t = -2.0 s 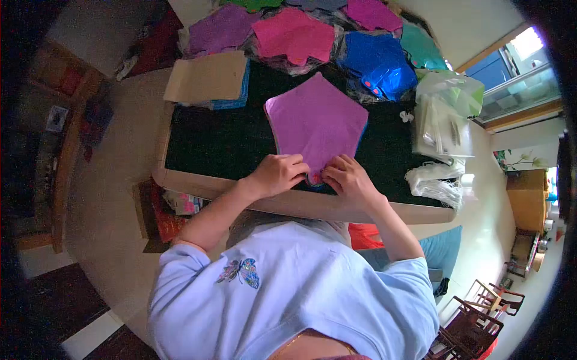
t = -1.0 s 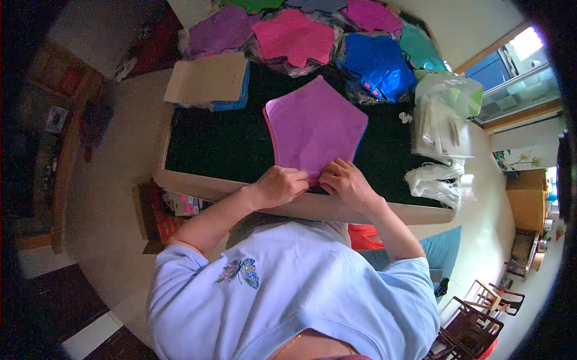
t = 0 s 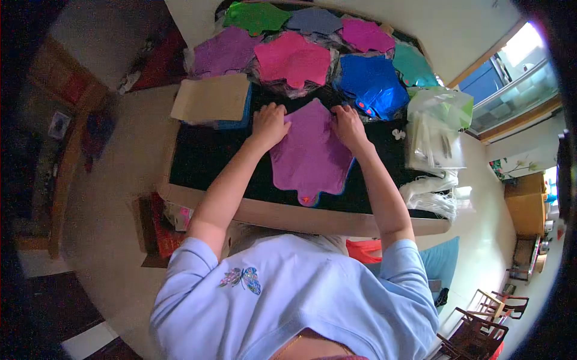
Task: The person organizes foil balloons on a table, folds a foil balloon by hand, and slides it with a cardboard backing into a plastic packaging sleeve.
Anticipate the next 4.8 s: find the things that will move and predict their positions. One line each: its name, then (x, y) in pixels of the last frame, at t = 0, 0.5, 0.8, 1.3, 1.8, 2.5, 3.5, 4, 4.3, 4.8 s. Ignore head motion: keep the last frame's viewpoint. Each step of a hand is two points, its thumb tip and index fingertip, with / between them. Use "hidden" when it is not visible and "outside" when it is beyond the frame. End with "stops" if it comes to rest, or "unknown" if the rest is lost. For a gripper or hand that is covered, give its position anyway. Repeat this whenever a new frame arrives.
left hand: (289, 124)/(282, 115) (313, 103)/(307, 101) (312, 102)/(309, 99) (295, 195)/(291, 194) (299, 194)/(296, 193) (297, 114)/(294, 110) (297, 133)/(283, 119) (285, 136)/(272, 135) (296, 145)/(288, 125) (307, 139)/(306, 129)
right hand: (334, 121)/(335, 110) (324, 106)/(327, 102) (322, 104)/(324, 101) (330, 201)/(329, 199) (331, 196)/(330, 193) (318, 142)/(310, 127) (319, 143)/(308, 129) unknown

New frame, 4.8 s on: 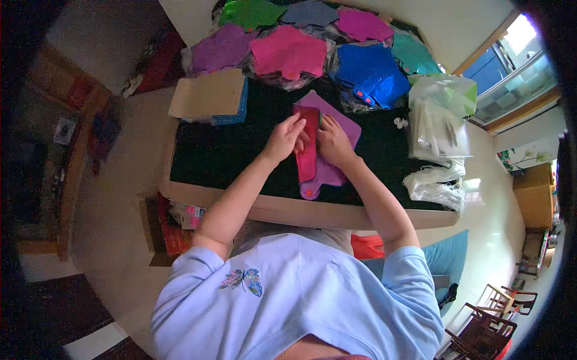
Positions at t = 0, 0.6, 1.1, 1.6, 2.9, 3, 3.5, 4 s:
left hand: (304, 130)/(304, 121) (301, 135)/(298, 113) (303, 135)/(299, 115) (307, 164)/(300, 132) (299, 130)/(299, 112) (299, 123)/(300, 106) (295, 140)/(296, 118) (291, 179)/(294, 155)
right hand: (317, 135)/(309, 123) (320, 136)/(314, 125) (321, 116)/(318, 99) (312, 135)/(307, 116) (317, 137)/(306, 117) stops

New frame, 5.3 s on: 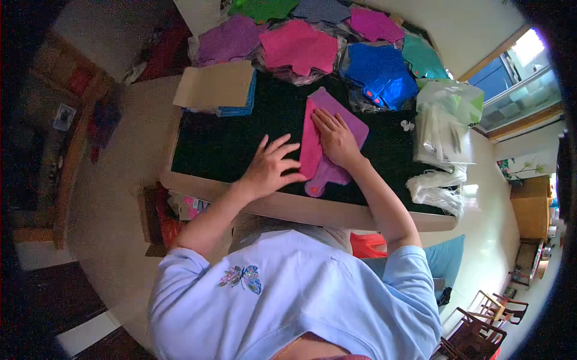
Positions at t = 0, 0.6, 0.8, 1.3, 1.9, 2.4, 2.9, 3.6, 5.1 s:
left hand: (299, 179)/(300, 159) (312, 153)/(312, 130) (311, 154)/(312, 130) (311, 155)/(312, 129) (316, 155)/(319, 130) (324, 158)/(329, 125) (317, 154)/(322, 132) (319, 154)/(326, 132) (316, 158)/(320, 124)
right hand: (324, 133)/(317, 113) (359, 125)/(371, 119) (356, 128)/(371, 120) (329, 120)/(334, 103) (332, 131)/(337, 114) (319, 133)/(330, 118) (319, 130)/(323, 117) (439, 259)/(438, 259) (326, 146)/(324, 124)

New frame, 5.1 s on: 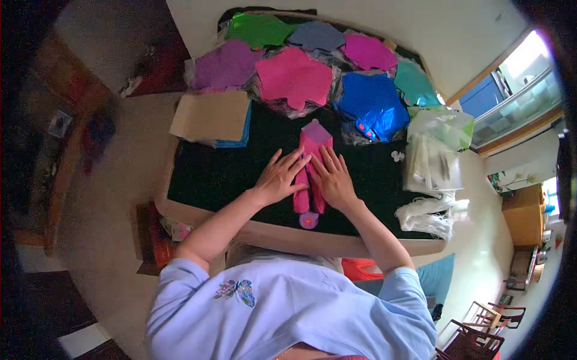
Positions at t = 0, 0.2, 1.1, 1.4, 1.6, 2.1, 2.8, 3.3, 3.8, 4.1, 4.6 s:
left hand: (305, 187)/(309, 155) (304, 186)/(308, 154) (303, 187)/(307, 160) (305, 186)/(309, 160) (303, 186)/(307, 165) (303, 192)/(308, 168) unknown
right hand: (314, 176)/(314, 154) (313, 175)/(313, 154) (316, 170)/(317, 147) (312, 171)/(316, 149) (316, 173)/(318, 152) (314, 183)/(316, 161) (312, 190)/(317, 162) (314, 191)/(317, 164) unknown

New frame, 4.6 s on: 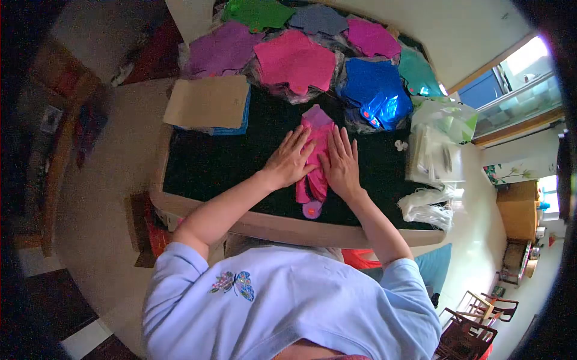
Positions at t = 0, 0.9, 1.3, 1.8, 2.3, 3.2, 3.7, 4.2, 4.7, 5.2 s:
stack of star foil balloons, purple on top and pink underneath: (315, 159) (314, 157) (314, 158) (315, 159) (316, 160) (317, 162) (317, 161) (316, 152) (318, 133) (315, 134)
left hand: (315, 165)/(315, 138) (314, 166)/(316, 141) (314, 166)/(314, 144) (314, 165)/(316, 142) (314, 163)/(317, 142) (313, 161)/(317, 143) (312, 160)/(316, 142) (309, 151)/(312, 143) (299, 154)/(300, 145) (294, 154)/(300, 145)
right hand: (323, 155)/(331, 131) (329, 157)/(330, 139) (326, 142)/(330, 120) (326, 184)/(333, 154) (324, 204)/(324, 192) (343, 218)/(332, 203) (331, 196)/(328, 167) (328, 178)/(320, 170) (320, 137)/(320, 138) (322, 136)/(327, 123)

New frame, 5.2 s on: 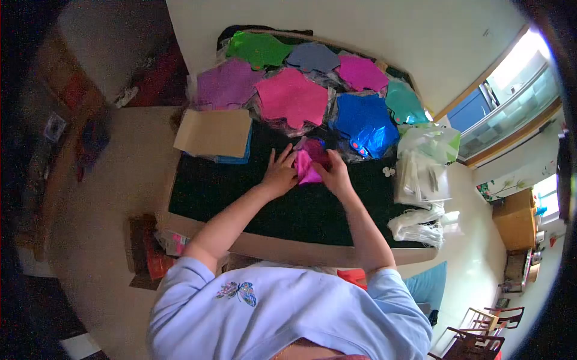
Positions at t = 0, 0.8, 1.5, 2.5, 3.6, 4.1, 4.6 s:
stack of star foil balloons, purple on top and pink underneath: (310, 164) (312, 174) (310, 171) (321, 159) (320, 188) (310, 172) (305, 160)
left hand: (291, 183)/(297, 174) (298, 185)/(293, 155) (294, 186)/(291, 158) (315, 167)/(315, 176) (326, 184)/(327, 183) (309, 160)/(311, 161) (301, 148)/(306, 147)
right hand: (316, 165)/(320, 154) (321, 192)/(319, 180) (320, 171)/(329, 167) (335, 159)/(332, 155) (327, 165)/(331, 165) (331, 160)/(341, 153) (311, 179)/(308, 177)

